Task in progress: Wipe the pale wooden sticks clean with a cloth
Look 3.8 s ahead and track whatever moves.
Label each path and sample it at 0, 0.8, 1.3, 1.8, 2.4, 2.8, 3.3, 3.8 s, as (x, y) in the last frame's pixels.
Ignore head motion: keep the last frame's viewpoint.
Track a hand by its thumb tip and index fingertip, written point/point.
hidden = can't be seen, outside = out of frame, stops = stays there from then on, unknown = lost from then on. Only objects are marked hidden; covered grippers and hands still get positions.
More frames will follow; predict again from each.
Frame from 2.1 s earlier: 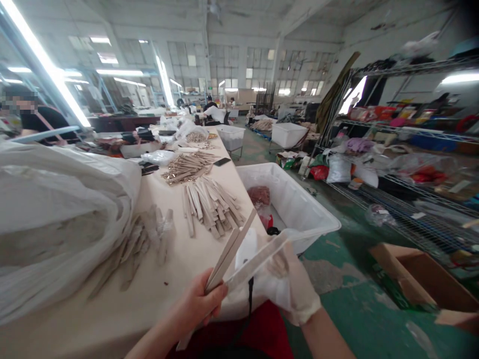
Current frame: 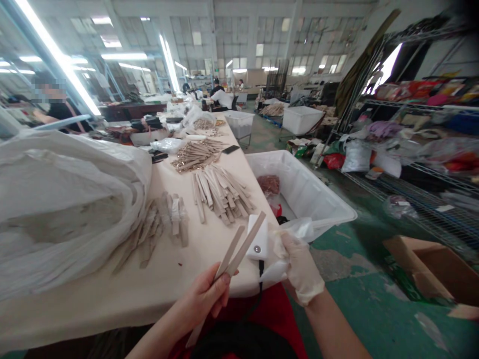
pale wooden sticks: (222, 277) (234, 281) (236, 258) (178, 221) hidden hidden hidden hidden
pale wooden sticks: hidden hidden hidden hidden (241, 245) (239, 271) (234, 262) (236, 261)
thin white cloth: (278, 259) (269, 272) (241, 295) (251, 273) (257, 270) (265, 271) (267, 267) (259, 286)
left hand: (230, 274)/(235, 277) (242, 281)/(236, 292) (230, 273)/(226, 283) (181, 230)/(183, 239) (246, 257)/(243, 263) (236, 270)/(237, 278) (230, 267)/(229, 265) (236, 267)/(235, 266)
right hand: (278, 232)/(275, 231) (265, 249)/(253, 251) (247, 251)/(241, 255) (256, 239)/(246, 233) (260, 246)/(250, 243) (263, 239)/(263, 245) (269, 237)/(269, 247) (256, 249)/(259, 263)

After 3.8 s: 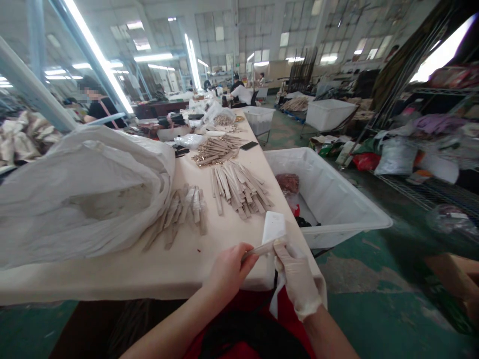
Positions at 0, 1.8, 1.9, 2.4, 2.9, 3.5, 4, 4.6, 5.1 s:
pale wooden sticks: hidden (215, 191) (229, 211) (265, 228) (272, 258) (265, 259) (254, 246) (253, 237) (252, 246)
thin white cloth: (278, 279) (277, 261) (272, 259) (265, 273) (258, 299) (265, 252) (269, 260) (281, 255) (311, 252)
left hand: (255, 258)/(253, 258) (224, 202)/(224, 201) (235, 214)/(238, 214) (264, 251)/(261, 253) (268, 265)/(266, 261) (261, 271)/(258, 273) (255, 264)/(252, 269) (256, 257)/(250, 264) (247, 257)/(248, 264)
right hand: (276, 243)/(278, 257) (276, 228)/(272, 220) (274, 228)/(270, 219) (266, 252)/(256, 244) (251, 282)/(251, 263) (271, 253)/(257, 248) (273, 251)/(262, 243) (269, 250)/(262, 244) (282, 244)/(283, 262)

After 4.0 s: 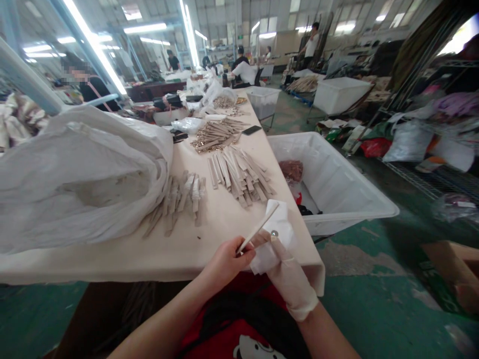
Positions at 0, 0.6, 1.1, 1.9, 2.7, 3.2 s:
pale wooden sticks: (253, 234) (251, 226) (250, 235) (236, 250) (252, 247) (176, 191)
thin white cloth: (268, 249) (281, 244) (312, 242) hidden (254, 259) hidden
left hand: (254, 253)/(250, 258) (255, 246)/(248, 253) (246, 246)/(247, 252) (238, 261)/(235, 248) (239, 251)/(232, 262) (176, 209)/(178, 210)
right hand: (272, 240)/(261, 232) (269, 239)/(261, 232) (282, 233)/(282, 251) unknown

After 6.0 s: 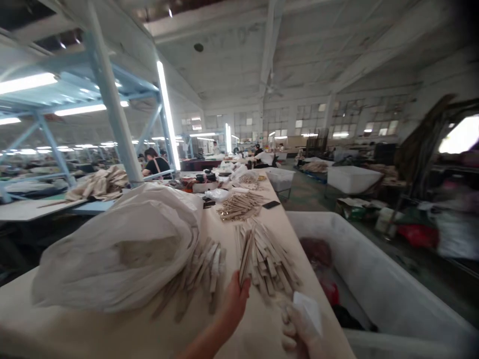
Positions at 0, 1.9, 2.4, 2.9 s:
pale wooden sticks: (245, 261) (216, 289) (261, 319) (247, 337)
left hand: (249, 279)/(246, 281) (224, 296)/(221, 300) (264, 344)/(258, 338) (248, 333)/(256, 355)
right hand: (287, 307)/(286, 313) (277, 320)/(269, 308) (279, 304)/(266, 305) (299, 313)/(301, 323)

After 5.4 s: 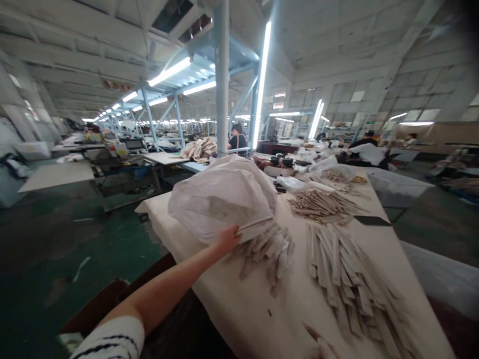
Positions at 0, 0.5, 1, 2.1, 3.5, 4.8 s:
pale wooden sticks: (245, 227) (183, 204) (199, 196) (205, 185) hidden (228, 175)
large white plastic bag: (223, 197) (223, 204) (236, 200) (249, 193) hidden (231, 202)
left hand: (239, 234)/(238, 234) (190, 205)/(189, 209) (206, 190)/(207, 192) (213, 187)/(210, 192) unknown

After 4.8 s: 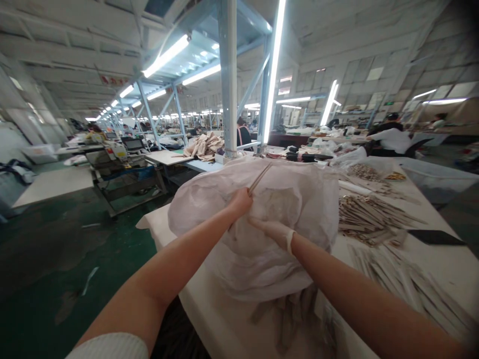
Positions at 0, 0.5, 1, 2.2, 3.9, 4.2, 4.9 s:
pale wooden sticks: (251, 190) (254, 201) (254, 209) hidden outside outside outside
large white plastic bag: (256, 227) (257, 228) (259, 227) hidden (247, 223) stops
left hand: (250, 197)/(251, 196) (257, 204)/(257, 203) (260, 215)/(261, 210) unknown

